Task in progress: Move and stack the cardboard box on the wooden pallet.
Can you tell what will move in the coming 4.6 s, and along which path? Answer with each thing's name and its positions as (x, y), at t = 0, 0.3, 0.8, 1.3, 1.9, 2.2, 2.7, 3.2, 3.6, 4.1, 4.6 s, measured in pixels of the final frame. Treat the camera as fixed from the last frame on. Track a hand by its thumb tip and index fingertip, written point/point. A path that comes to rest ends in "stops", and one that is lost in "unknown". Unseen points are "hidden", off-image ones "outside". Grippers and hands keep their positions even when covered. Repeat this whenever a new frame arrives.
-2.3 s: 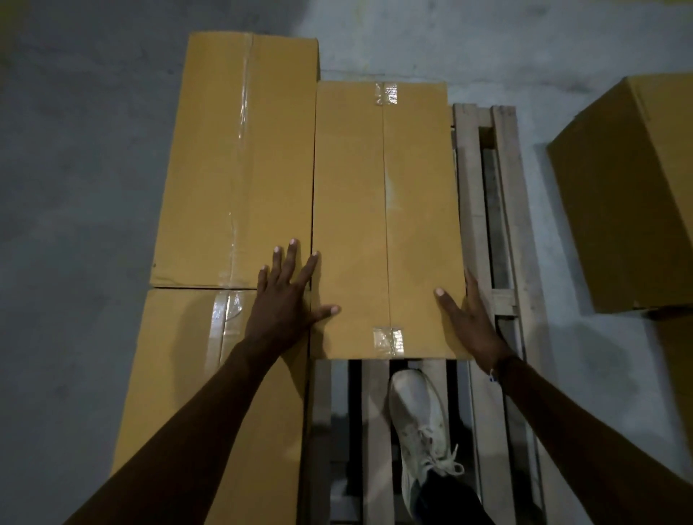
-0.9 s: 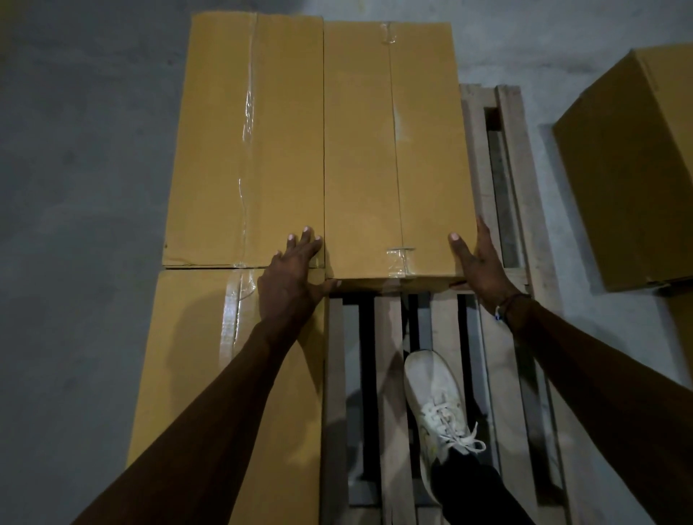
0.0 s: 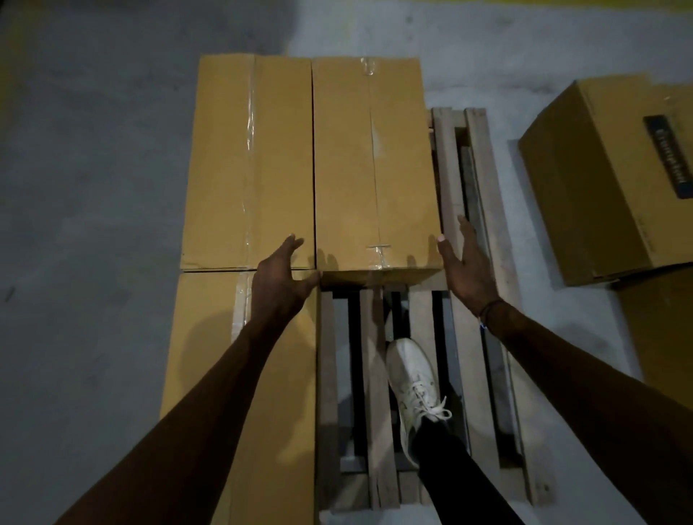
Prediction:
Crompton cardboard box: (660, 330) (660, 330) (660, 330) (660, 330) (660, 330) (660, 330) (660, 330) (660, 330) (638, 339) (604, 342) (577, 339)
left hand: (323, 275)/(299, 241) (281, 307)/(261, 260) unknown
right hand: (442, 235)/(463, 216) (555, 269)/(547, 246) unknown

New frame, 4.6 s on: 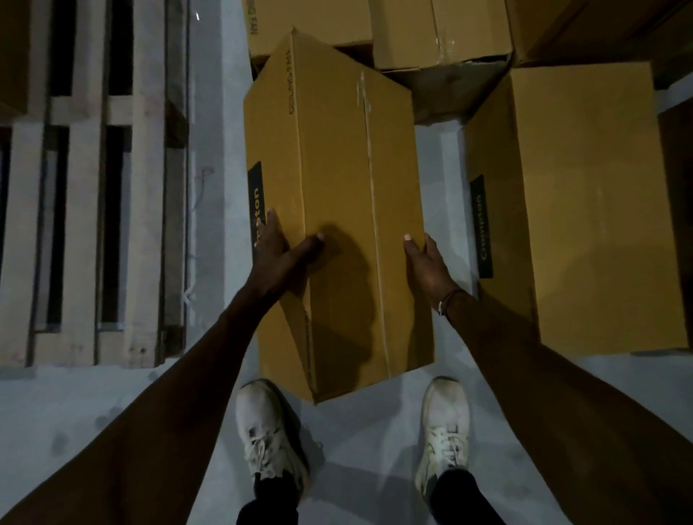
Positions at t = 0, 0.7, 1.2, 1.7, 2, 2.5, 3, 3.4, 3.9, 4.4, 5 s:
Crompton cardboard box: (336, 217) (328, 221) hidden hidden hidden hidden hidden hidden hidden outside outside
left hand: (324, 234)/(289, 205) (244, 232)/(239, 220) unknown
right hand: (403, 233)/(416, 231) (425, 227)/(443, 202) unknown

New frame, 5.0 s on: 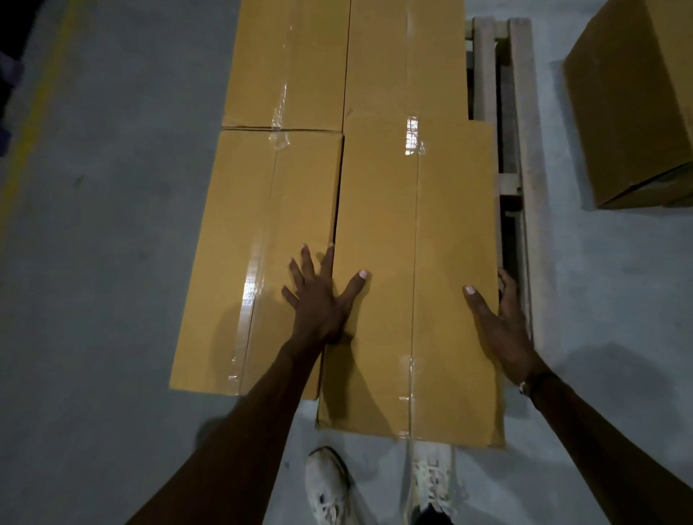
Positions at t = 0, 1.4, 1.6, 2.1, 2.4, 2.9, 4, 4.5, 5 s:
Crompton cardboard box: (415, 271) (404, 267) (405, 265) (407, 252) (407, 250) (391, 261) stops
left hand: (365, 274)/(328, 243) (347, 350)/(327, 305) (342, 408)/(324, 340) (336, 405)/(323, 345) (335, 402)/(323, 344) (324, 414)/(309, 363) unknown
right hand: (467, 288)/(493, 264) (451, 314)/(467, 290) (448, 353)/(467, 324) (448, 390)/(466, 364) (445, 385)/(466, 361) (552, 410)/(541, 370) unknown

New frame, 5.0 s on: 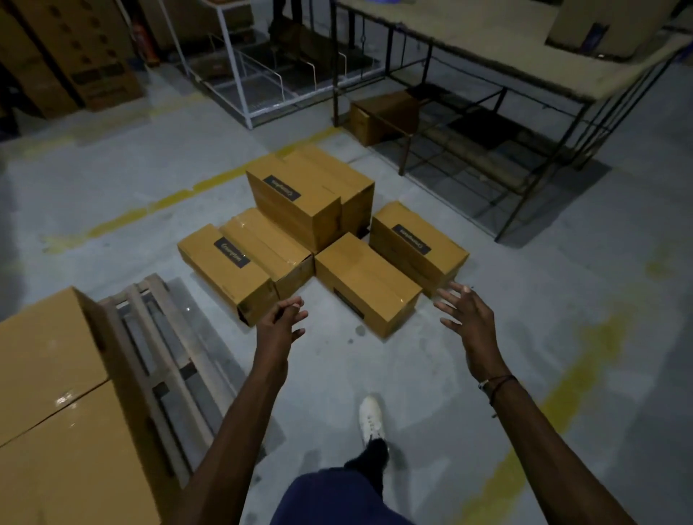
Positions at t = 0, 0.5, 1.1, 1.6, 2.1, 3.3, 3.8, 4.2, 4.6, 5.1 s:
Crompton cardboard box: (366, 281) (366, 281) (366, 281) (366, 281) (362, 281) (362, 252) (352, 275) (297, 322) (227, 322) (151, 312)
left hand: (294, 304)/(302, 301) (347, 231)/(354, 228) (379, 217)/(374, 223) (374, 257)/(367, 267) (362, 288)/(351, 298) (365, 243)/(347, 256) (364, 274)/(335, 289) (306, 348)/(273, 365) (201, 357)/(163, 384) (72, 334)/(39, 359)
right hand: (463, 288)/(447, 285) (461, 199)/(448, 205) (437, 175)/(430, 180) (407, 221)/(405, 223) (385, 262)/(386, 259) (391, 210)/(381, 209) (387, 212)/(371, 207) (344, 252)/(326, 246) (271, 261)/(260, 245) (171, 252)/(172, 234)

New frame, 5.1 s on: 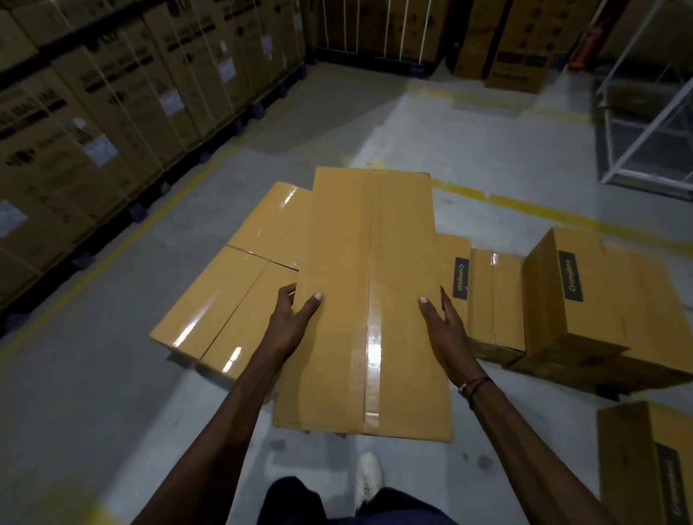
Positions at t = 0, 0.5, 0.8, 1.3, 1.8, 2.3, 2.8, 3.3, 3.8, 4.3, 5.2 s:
Crompton cardboard box: (368, 298) (345, 248) (341, 240) (360, 240) (366, 253) (362, 258) (361, 260) (361, 259) (359, 256) (361, 251) (363, 250)
left hand: (319, 292)/(296, 281) (296, 232)/(286, 225) (294, 218)/(287, 213) (327, 224)/(322, 220) (341, 238)/(336, 237) (337, 251)/(331, 245) (336, 257)/(332, 247) (332, 265)/(332, 253) (321, 288)/(322, 267) (324, 280)/(324, 267) (327, 248)/(322, 241)
right hand: (422, 296)/(437, 279) (378, 244)/(402, 241) (369, 236)/(392, 239) (386, 237)/(398, 241) (386, 250)/(395, 254) (377, 254)/(383, 257) (380, 262)/(384, 263) (374, 265)/(384, 264) (366, 285)/(376, 284) (367, 277)/(378, 277) (384, 249)/(389, 246)

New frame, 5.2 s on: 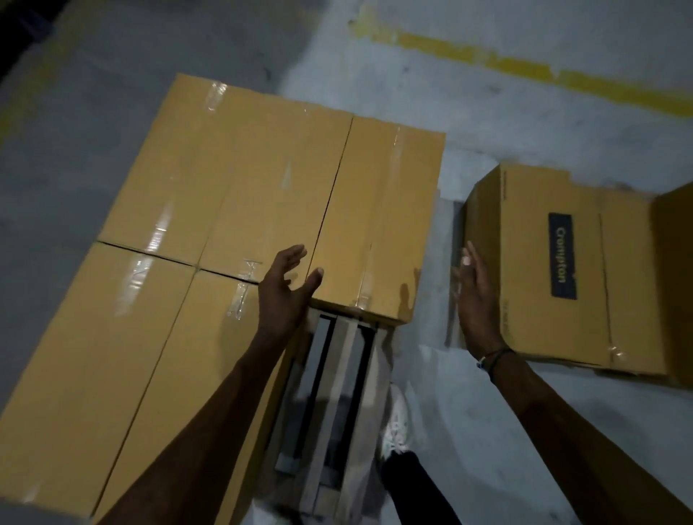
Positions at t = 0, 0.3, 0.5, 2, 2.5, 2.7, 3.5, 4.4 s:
Crompton cardboard box: (531, 260) (531, 260) (531, 260) (531, 260) (531, 260) (532, 259) (489, 250) (481, 252)
left hand: (320, 272)/(304, 249) (353, 286)/(322, 239) (474, 490)/(427, 396) outside (532, 280)/(517, 269) (542, 275)/(527, 261) (531, 270)/(481, 246) (508, 262)/(470, 235)
right hand: (465, 258)/(469, 242) (611, 275)/(583, 248) outside outside (612, 280)/(609, 273) (587, 276)/(578, 274) (528, 277)/(523, 268) (523, 275)/(524, 279)

